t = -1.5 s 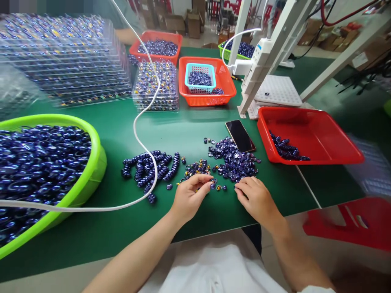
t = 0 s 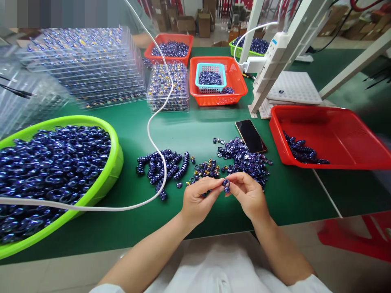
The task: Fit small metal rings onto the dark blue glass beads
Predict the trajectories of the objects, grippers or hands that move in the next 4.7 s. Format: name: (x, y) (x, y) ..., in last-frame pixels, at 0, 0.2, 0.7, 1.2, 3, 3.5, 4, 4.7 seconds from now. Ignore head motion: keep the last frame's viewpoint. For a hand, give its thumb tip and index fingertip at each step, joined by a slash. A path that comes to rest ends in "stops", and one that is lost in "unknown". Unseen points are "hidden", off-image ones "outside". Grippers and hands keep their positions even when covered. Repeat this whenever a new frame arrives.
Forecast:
left hand: (222, 190)/(227, 182) (224, 191)/(229, 185) (221, 188)/(229, 184) (222, 186)/(222, 187) (95, 173)/(54, 158) (209, 194)/(214, 184) (224, 188)/(227, 181) (223, 184)/(224, 187)

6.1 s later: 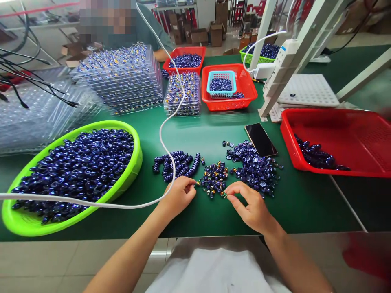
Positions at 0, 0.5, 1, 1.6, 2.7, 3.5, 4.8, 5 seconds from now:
small metal ring: (225, 195) (229, 194) (234, 192) (232, 186) (232, 187) hidden (231, 184) hidden
dark blue bead: (198, 184) (209, 188) (223, 193) hidden hidden hidden (233, 190) (232, 193)
left hand: (192, 187)/(197, 185) (222, 189)/(226, 188) (231, 186)/(232, 177) (233, 190)/(235, 182) stops
right hand: (231, 197)/(227, 197) (228, 205)/(219, 205) (239, 193)/(237, 191) (234, 186)/(236, 187) (235, 185)/(235, 190) (232, 184)/(236, 188) (236, 186)/(236, 188) (234, 187)/(236, 188)

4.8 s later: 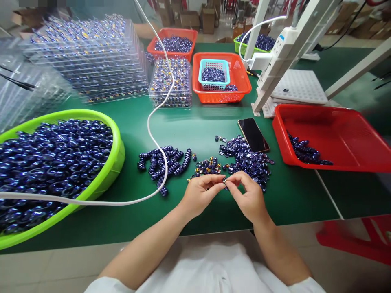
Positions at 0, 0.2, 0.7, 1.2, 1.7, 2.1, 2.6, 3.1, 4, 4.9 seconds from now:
dark blue bead: (226, 187) (225, 190) (217, 189) (217, 187) (213, 189) (212, 190) (219, 191) (222, 189) (223, 191) (226, 190)
left hand: (225, 185)/(226, 179) (226, 186)/(227, 181) (221, 182)/(221, 181) (221, 183)/(221, 182) (219, 179)/(219, 176) (220, 181)/(220, 177) (223, 184)/(224, 180) (223, 186)/(225, 182) (223, 187)/(227, 183) (225, 189)/(226, 185)
right hand: (229, 183)/(229, 185) (227, 184)/(229, 185) (223, 195)/(212, 196) (221, 194)/(211, 193) (231, 191)/(218, 187) (223, 191)/(213, 191) (229, 189)/(225, 188) (230, 187)/(227, 185) (231, 188)/(226, 185) (230, 185)/(228, 188)

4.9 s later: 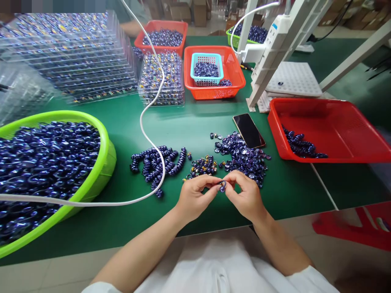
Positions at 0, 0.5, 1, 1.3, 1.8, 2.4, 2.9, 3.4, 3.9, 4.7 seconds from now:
dark blue bead: (222, 189) (218, 182) (216, 180) (217, 181) (222, 190) (218, 185) (217, 185) (216, 182) (220, 183) (223, 189)
dark blue bead cap: hidden hidden hidden hidden (230, 176) (226, 170) (225, 173) (218, 177) (221, 178) (223, 183)
left hand: (221, 187)/(223, 184) (218, 182)/(219, 178) (217, 178)/(216, 175) (217, 179)/(217, 175) (221, 186)/(224, 183) (219, 181)/(219, 179) (218, 180)/(217, 177) (218, 179)/(216, 174) (217, 182)/(220, 176) (218, 187)/(224, 184)
right hand: (226, 183)/(224, 187) (245, 175)/(242, 176) (231, 174)/(229, 172) (229, 170)/(228, 172) (234, 179)/(232, 182) (227, 176)/(227, 167) (227, 178)/(226, 174) (222, 183)/(220, 178) stops

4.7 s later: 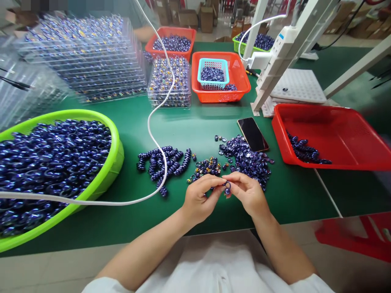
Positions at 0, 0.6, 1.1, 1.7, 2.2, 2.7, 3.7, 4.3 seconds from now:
dark blue bead: (227, 190) (222, 188) (227, 186) (224, 194) (208, 198) hidden hidden hidden
dark blue bead cap: (228, 185) (226, 182) (228, 186) (225, 193) (209, 198) hidden hidden hidden
left hand: (223, 188)/(229, 185) (223, 182)/(223, 183) (226, 192)/(225, 174) (232, 203)/(234, 190) (219, 209)/(216, 186) (92, 161)/(56, 145) (228, 193)/(228, 190) (227, 192)/(228, 187)
right hand: (227, 185)/(224, 180) (228, 186)/(224, 178) (226, 189)/(222, 186) (224, 197)/(222, 200) (215, 202)/(205, 195) (226, 184)/(219, 179) (228, 196)/(223, 182) (232, 191)/(229, 186)

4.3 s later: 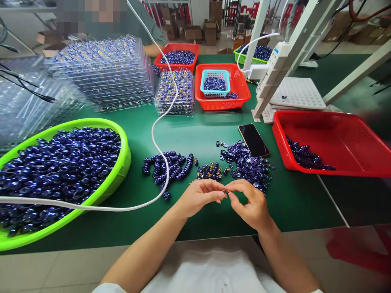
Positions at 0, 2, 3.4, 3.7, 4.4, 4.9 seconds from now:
dark blue bead: (225, 194) hidden (222, 185) (225, 175) (225, 179) (225, 181)
left hand: (226, 196)/(227, 191) (220, 225)/(238, 215) (226, 192)/(219, 182) (229, 178)/(227, 172) (227, 180)/(228, 171) (229, 187)/(227, 175)
right hand: (231, 195)/(227, 191) (231, 195)/(232, 199) (231, 200)/(230, 203) (234, 195)/(232, 198) (233, 195)/(231, 198) (235, 196)/(235, 199)

